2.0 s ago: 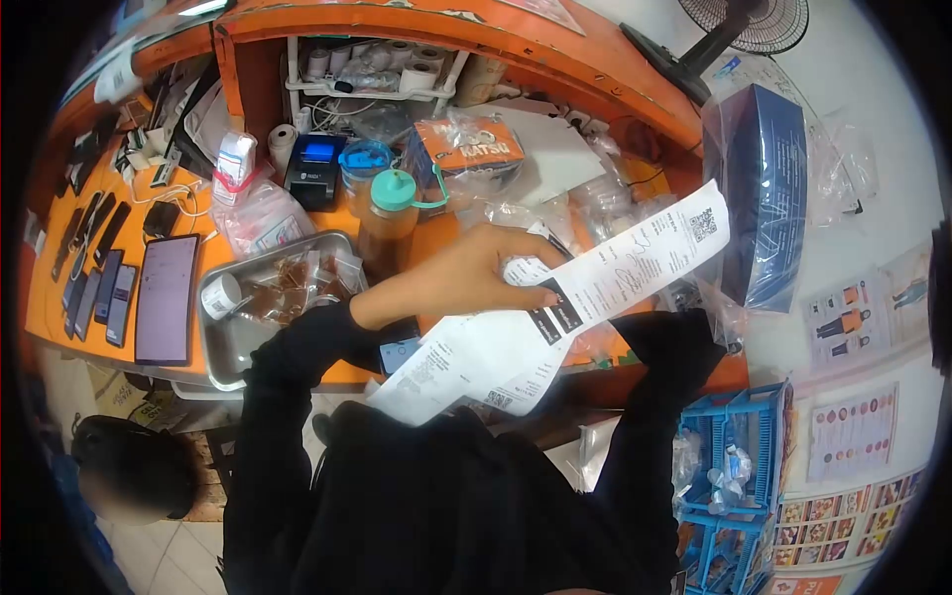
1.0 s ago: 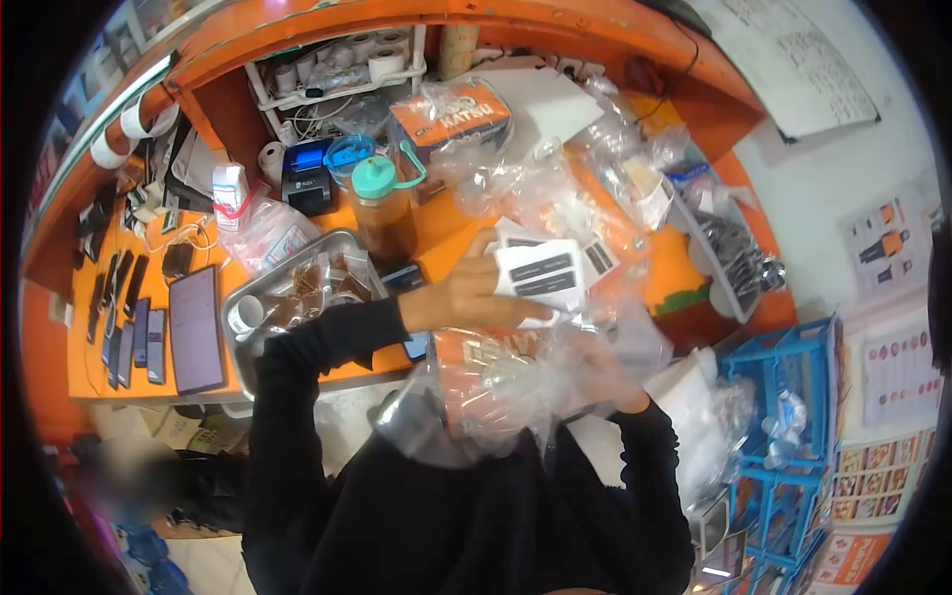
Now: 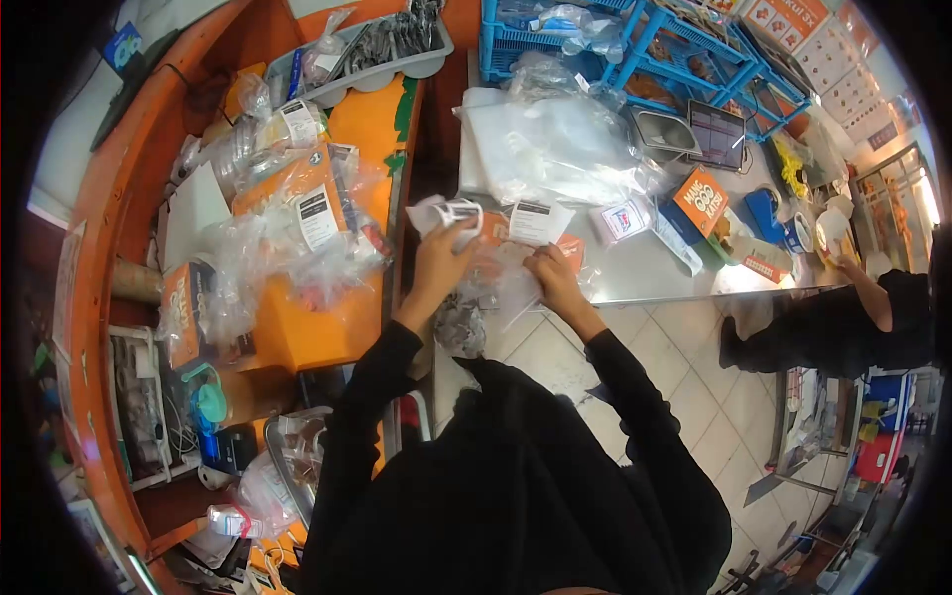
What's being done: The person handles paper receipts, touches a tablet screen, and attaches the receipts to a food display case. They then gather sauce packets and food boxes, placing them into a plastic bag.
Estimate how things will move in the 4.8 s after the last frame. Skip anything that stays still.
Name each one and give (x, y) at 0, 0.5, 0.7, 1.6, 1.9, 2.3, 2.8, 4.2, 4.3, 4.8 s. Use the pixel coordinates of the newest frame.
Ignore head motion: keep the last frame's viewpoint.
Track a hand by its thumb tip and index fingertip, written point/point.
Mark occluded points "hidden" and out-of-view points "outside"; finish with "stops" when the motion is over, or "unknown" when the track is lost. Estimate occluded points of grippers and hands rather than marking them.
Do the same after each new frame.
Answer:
bunch of white paper receipts: (446, 219) (451, 259) (444, 262) (523, 250) (566, 235) (562, 229) (551, 231) (380, 298) (353, 343) (213, 483)
bagged orange and navy food box: (521, 256) (528, 262) (520, 257) (524, 253) (539, 254) (532, 259) (534, 266) (539, 244) (553, 242) (387, 105)
left hand: (479, 236)/(470, 216) (521, 269)/(520, 260) (522, 272)/(522, 258) (570, 277)/(573, 258) (598, 261)/(590, 246) (584, 248)/(576, 242) (584, 249)/(571, 225) (414, 294)/(368, 300) (363, 342)/(322, 355) (216, 478)/(206, 499)
right hand: (531, 272)/(529, 262) (549, 265)/(560, 251) (553, 261)/(554, 256) (790, 215)/(786, 204) (791, 230)/(788, 230) (792, 230)/(786, 233) (784, 262)/(780, 260) (565, 276)/(555, 252) (565, 236)/(565, 222) (378, 85)/(392, 85)

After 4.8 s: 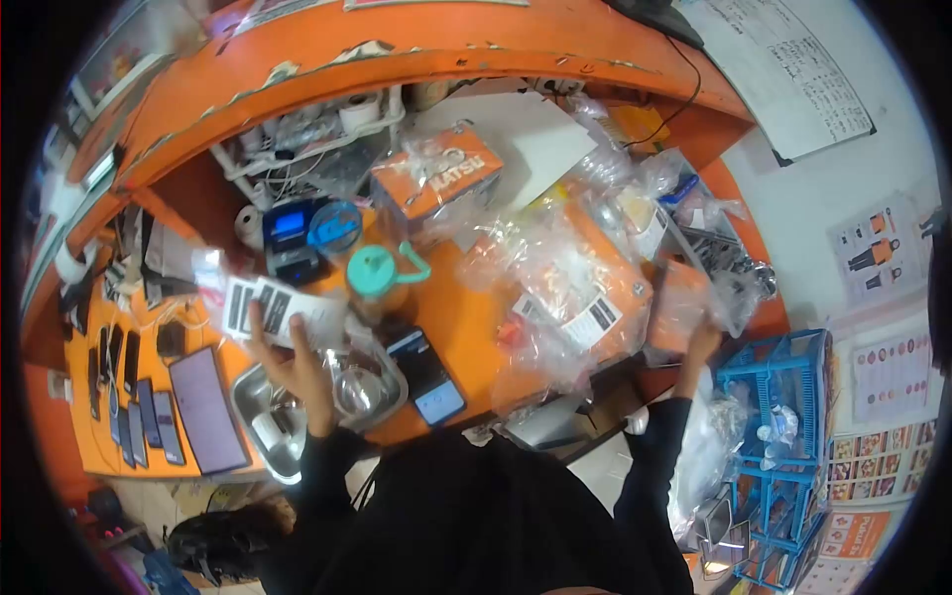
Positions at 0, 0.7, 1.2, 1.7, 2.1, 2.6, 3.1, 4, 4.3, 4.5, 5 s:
bunch of white paper receipts: (283, 314) (278, 240) (306, 235) (315, 239) (318, 230) (275, 297) (259, 286) (596, 445) (625, 532) (616, 562) (635, 540)
bagged large orange Katsu box: (577, 283) (544, 290) (533, 309) stops
bagged food order with red pouch: (573, 216) (573, 216) (573, 216) (647, 252) (656, 275) (685, 201) outside (611, 70) (611, 70) hidden hidden
left hand: (293, 320)/(254, 304) (302, 245)/(271, 235) (310, 235)/(280, 219) (317, 243)/(291, 222) (330, 234)/(299, 213) (265, 292)/(224, 280) (263, 287)/(199, 268) (601, 448)/(621, 413) (643, 527)/(655, 506) (637, 551)/(647, 535) (640, 538)/(642, 533)
right hand: (706, 313)/(706, 319) (584, 263)/(594, 248) (679, 226)/(682, 221) (599, 279)/(615, 260) (604, 261)/(624, 255) (744, 179)/(739, 187) outside (594, 461)/(592, 458) (601, 564)/(602, 556) outside outside/(710, 592)

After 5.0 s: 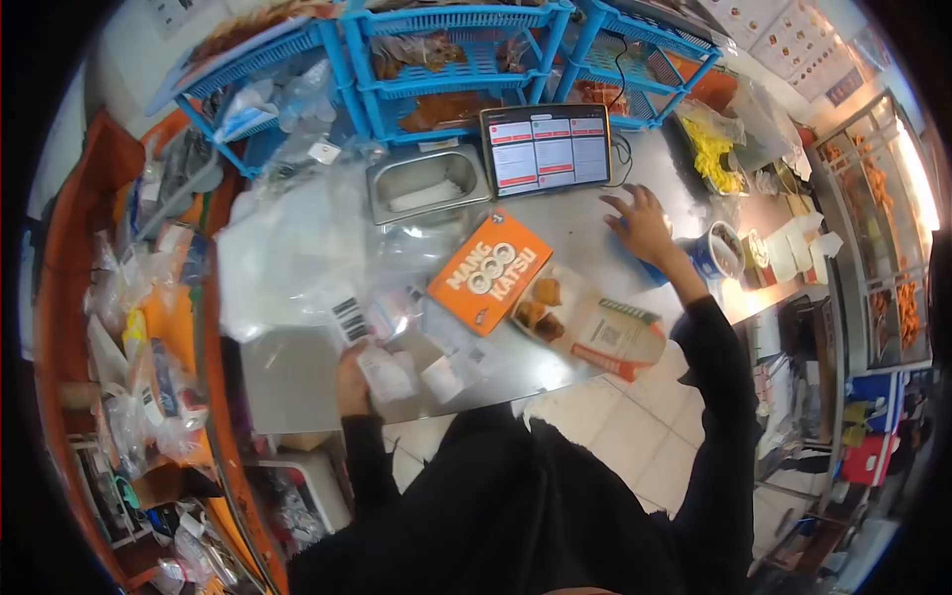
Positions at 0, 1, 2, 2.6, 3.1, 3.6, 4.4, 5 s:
bunch of white paper receipts: (369, 350) (368, 341) (369, 339) (369, 340) (369, 336) (369, 339) (310, 503) outside
left hand: (365, 345)/(371, 332) (364, 336)/(367, 330) (367, 334)/(371, 331) (365, 333)/(367, 328) (366, 333)/(371, 326) (366, 334)/(371, 328) (308, 505)/(303, 486) outside
right hand: (610, 220)/(608, 200) (592, 151)/(601, 124) (596, 136)/(602, 135) (597, 146)/(603, 134) (600, 159)/(605, 134) (596, 155)/(605, 134) (474, 436)/(396, 430) (302, 592)/(303, 583)

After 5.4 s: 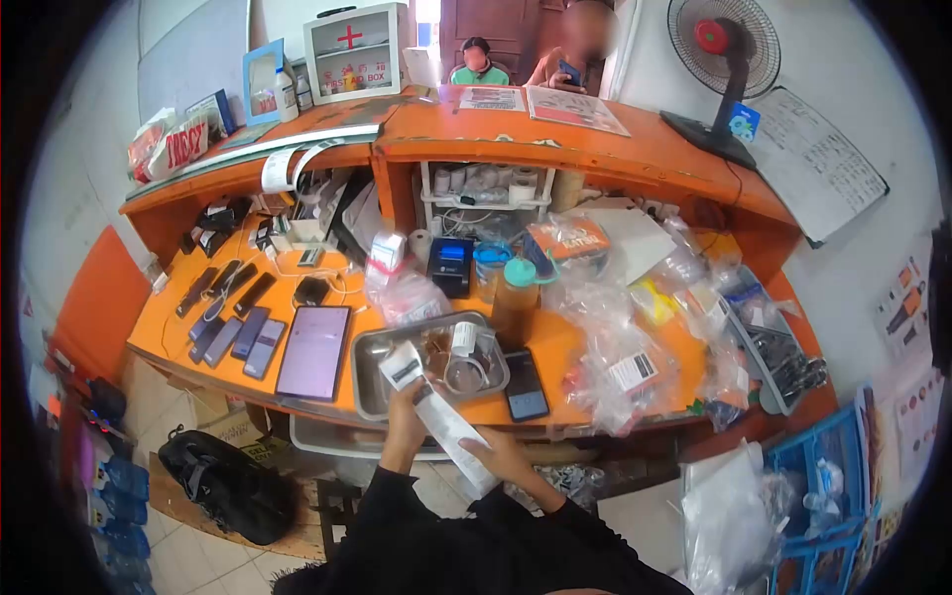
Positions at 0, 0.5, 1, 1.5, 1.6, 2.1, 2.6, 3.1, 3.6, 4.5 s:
bunch of white paper receipts: (439, 416) (455, 348) (437, 313) (441, 303) (449, 304) (441, 295) (423, 284) (426, 287) (431, 295) (431, 300)
left hand: (417, 379)/(424, 374) (404, 297)/(402, 285) (406, 272)/(409, 270) (416, 257)/(421, 258) (419, 255)/(424, 256) (411, 247)/(419, 245) (401, 241)/(410, 242) (399, 255)/(403, 252) (402, 268)/(405, 264) (402, 276)/(403, 272)
right hand: (465, 443)/(468, 437) (511, 382)/(515, 389) (633, 373)/(636, 367) (716, 376)/(729, 367) (707, 380)/(719, 367) (712, 377)/(734, 371) (720, 363)/(736, 365) (693, 293)/(698, 292) (568, 244)/(575, 224) (568, 240)/(583, 227)

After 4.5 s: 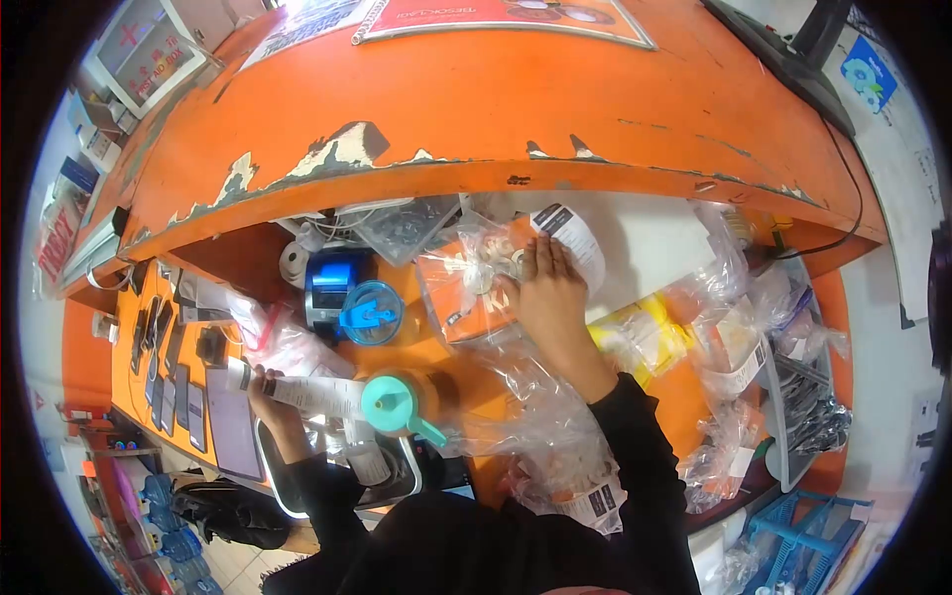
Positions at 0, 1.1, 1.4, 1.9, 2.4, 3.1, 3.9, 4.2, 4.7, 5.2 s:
bunch of white paper receipts: (305, 393) (288, 467) (290, 472) (319, 489) (373, 537) outside hidden hidden hidden hidden
bagged large orange Katsu box: (558, 446) (692, 459) (714, 426) (664, 446) stops
small bagged box with red packet: (527, 553) (527, 553) (527, 553) (539, 501) (554, 483) stops
left hand: (258, 374)/(258, 368) (234, 447)/(233, 442) (244, 451)/(236, 438) (268, 452)/(275, 453) (349, 508)/(367, 512) outside unknown
right hand: (502, 279)/(536, 241) (789, 496)/(804, 483) (772, 417)/(795, 412) (571, 499)/(581, 477) (401, 569)/(409, 561) outside unknown

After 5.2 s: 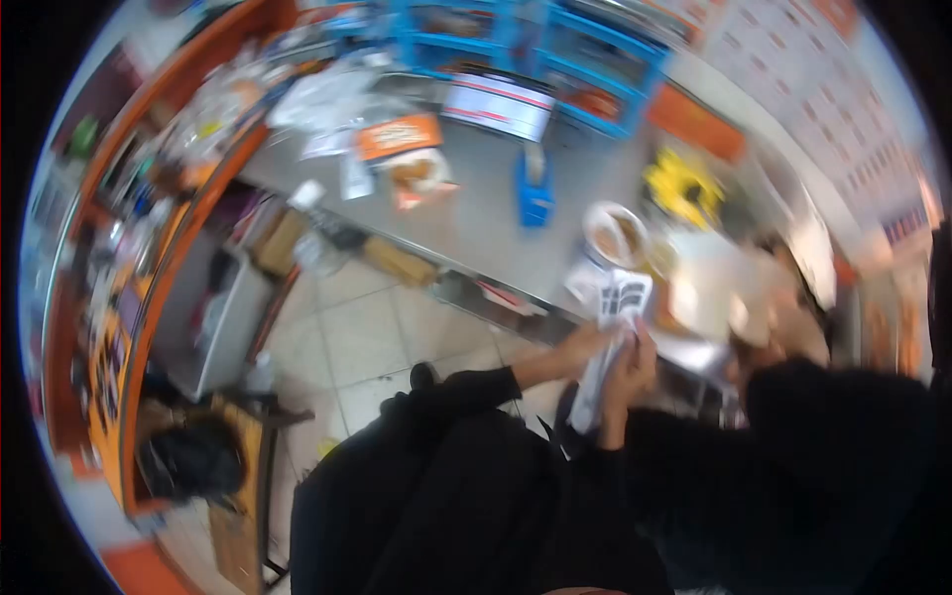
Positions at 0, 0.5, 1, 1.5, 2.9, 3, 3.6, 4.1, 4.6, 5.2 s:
bunch of white paper receipts: (610, 339) (234, 275) (149, 291) (123, 292) (133, 220) (134, 221) (131, 242) (98, 254) (100, 269) (111, 253)
bagged stack of Katsu boxes: (168, 141) (168, 141) (168, 141) (168, 141) (162, 137) (164, 140) (146, 116) (116, 101) (70, 182) (70, 182)
curled white paper receipt: (151, 218) (151, 218) (151, 218) (152, 218) (142, 206) (142, 208) (130, 224) (95, 232) (95, 253) (106, 234)
left hand: (616, 323)/(627, 324) (208, 264)/(221, 253) (134, 289)/(137, 286) (112, 293)/(115, 292) (129, 212)/(129, 221) (129, 214)/(129, 223) (123, 241)/(124, 244) (97, 246)/(99, 247) (95, 262)/(100, 261) (111, 248)/(113, 247)
right hand: (629, 336)/(637, 321) (268, 294)/(277, 291) (204, 233)/(208, 232) (159, 222)/(157, 213) (158, 135)/(155, 130) (157, 140)/(154, 136) (136, 77)/(139, 76) unknown

